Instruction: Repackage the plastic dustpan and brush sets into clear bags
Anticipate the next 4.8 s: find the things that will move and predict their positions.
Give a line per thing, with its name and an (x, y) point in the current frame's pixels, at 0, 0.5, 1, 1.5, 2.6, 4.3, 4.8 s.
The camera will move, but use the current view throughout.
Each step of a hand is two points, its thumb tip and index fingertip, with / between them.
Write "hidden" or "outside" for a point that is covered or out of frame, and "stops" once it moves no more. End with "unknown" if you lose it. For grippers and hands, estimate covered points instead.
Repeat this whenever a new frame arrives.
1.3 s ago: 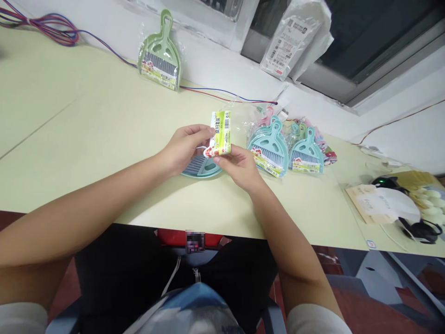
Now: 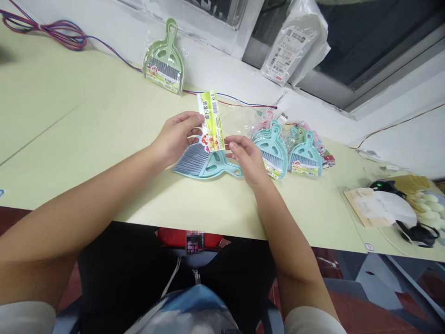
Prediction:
yellow-green paper label card: (211, 122) (207, 164) (199, 158) (200, 158) (200, 158) (203, 148) (179, 113)
light blue dustpan and brush set: (207, 162) (207, 162) (207, 162) (207, 162) (207, 162) (211, 151) (186, 117)
clear plastic bag: (240, 122) (240, 122) (240, 122) (240, 122) (215, 126) (180, 116) (218, 167)
left hand: (205, 117)/(202, 120) (168, 93)/(161, 96) (168, 97)/(166, 102) (170, 102)/(168, 104) (186, 96)/(190, 113) (169, 106)/(165, 109) (215, 138)/(214, 137)
right hand: (228, 143)/(228, 141) (221, 156)/(223, 160) (202, 141)/(201, 144) (214, 128)/(203, 129) (228, 143)/(223, 140) (236, 163)/(231, 147) (214, 140)/(211, 122)

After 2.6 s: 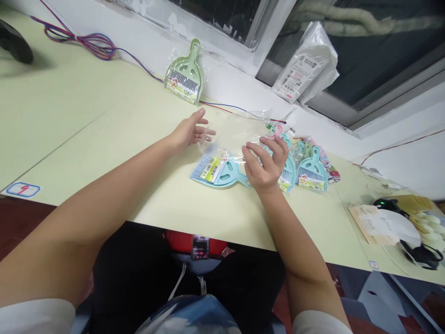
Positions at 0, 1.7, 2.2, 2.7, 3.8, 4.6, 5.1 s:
yellow-green paper label card: (214, 166) (221, 158) (203, 125) (184, 116) (199, 123) (198, 131) (198, 129)
light blue dustpan and brush set: (221, 170) (228, 161) (209, 129) (188, 122) (202, 128) (201, 136) (201, 134)
clear plastic bag: (232, 137) (197, 125) (231, 176) (218, 167) (230, 181) (231, 181) (233, 178)
left hand: (209, 109)/(208, 124) (187, 116)/(183, 118) (231, 149)/(229, 147) (229, 156)/(229, 151) (232, 156)/(227, 153) (226, 155)/(218, 150) (228, 148)/(226, 149)
right hand: (244, 154)/(238, 150) (251, 174)/(246, 158) (233, 151)/(230, 134) (210, 149)/(212, 129) (219, 157)/(224, 140) (219, 162)/(220, 148) (221, 164)/(224, 151)

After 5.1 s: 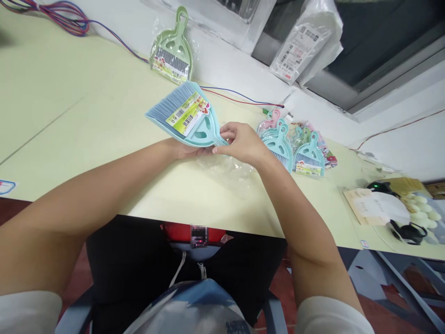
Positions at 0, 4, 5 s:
yellow-green paper label card: (188, 114) (233, 163) (232, 172)
light blue dustpan and brush set: (193, 120) (235, 168) (235, 177)
clear plastic bag: (229, 167) (249, 197) (242, 199)
left hand: (222, 135)/(220, 137) (234, 182)/(247, 159) (225, 178)/(234, 156)
right hand: (216, 153)/(218, 138) (247, 133)/(240, 132) (228, 145)/(226, 156)

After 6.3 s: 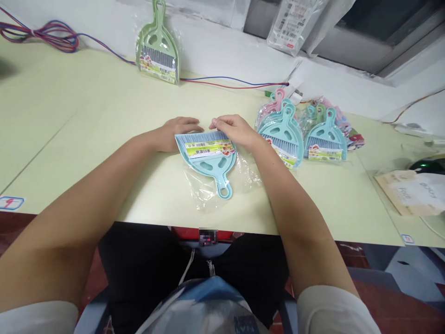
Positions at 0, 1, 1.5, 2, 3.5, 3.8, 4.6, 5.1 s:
yellow-green paper label card: (210, 149) (217, 150) (217, 151) (218, 155) (216, 167) (219, 171) (223, 168) (228, 167)
light blue dustpan and brush set: (211, 157) (219, 157) (219, 158) (220, 162) (220, 171) (224, 175) (227, 171) (233, 170)
clear plastic bag: (217, 174) (219, 172) (219, 173) (220, 173) (217, 176) (219, 177) (222, 171) (227, 170)
left hand: (195, 148)/(204, 134) (191, 153)/(209, 137) (194, 154)/(211, 138) (192, 152)/(211, 142) (202, 153)/(209, 134) (201, 152)/(208, 134) (200, 154)/(211, 132) (199, 154)/(211, 137)
right hand: (208, 119)/(211, 132) (237, 161)/(249, 171) (244, 153)/(255, 170) (241, 166)/(262, 176) (259, 200)/(252, 195) (260, 207)/(256, 201) (258, 194)/(263, 183) (268, 178)/(272, 176)

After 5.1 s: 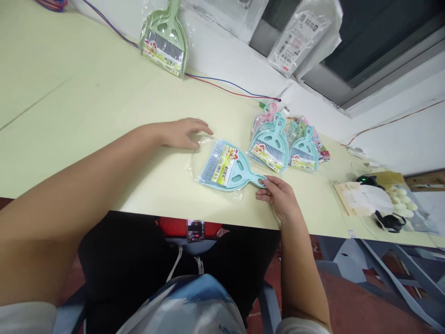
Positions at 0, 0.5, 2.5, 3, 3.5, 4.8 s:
yellow-green paper label card: (225, 166) (243, 176) hidden (304, 166) (303, 166) (304, 172)
light blue dustpan and brush set: (230, 169) (249, 178) hidden (307, 158) stops
clear plastic bag: (225, 168) (245, 178) hidden (306, 161) stops
left hand: (202, 150)/(212, 136) (198, 139)/(205, 125) (197, 137)/(204, 130) (197, 137)/(203, 130) (197, 136)/(203, 129) (199, 133)/(203, 127)
right hand: (262, 179)/(263, 178) (283, 176)/(282, 176) unknown

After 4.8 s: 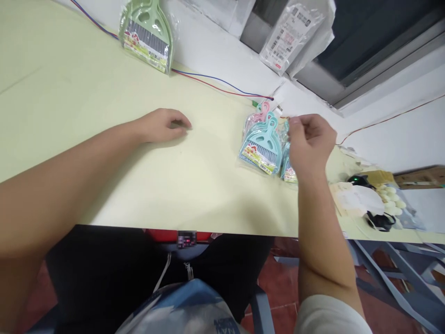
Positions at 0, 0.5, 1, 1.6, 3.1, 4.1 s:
bagged green dustpan and brush set: (147, 33) (147, 33) (150, 30) hidden (220, 127) (206, 117)
left hand: (186, 134)/(191, 128) (165, 113)/(161, 92) (193, 81)/(160, 45) unknown
right hand: (293, 119)/(286, 126) (197, 170)/(208, 177) (199, 161)/(208, 169) (200, 156)/(207, 164) (259, 125)/(254, 136) (230, 136)/(232, 143)

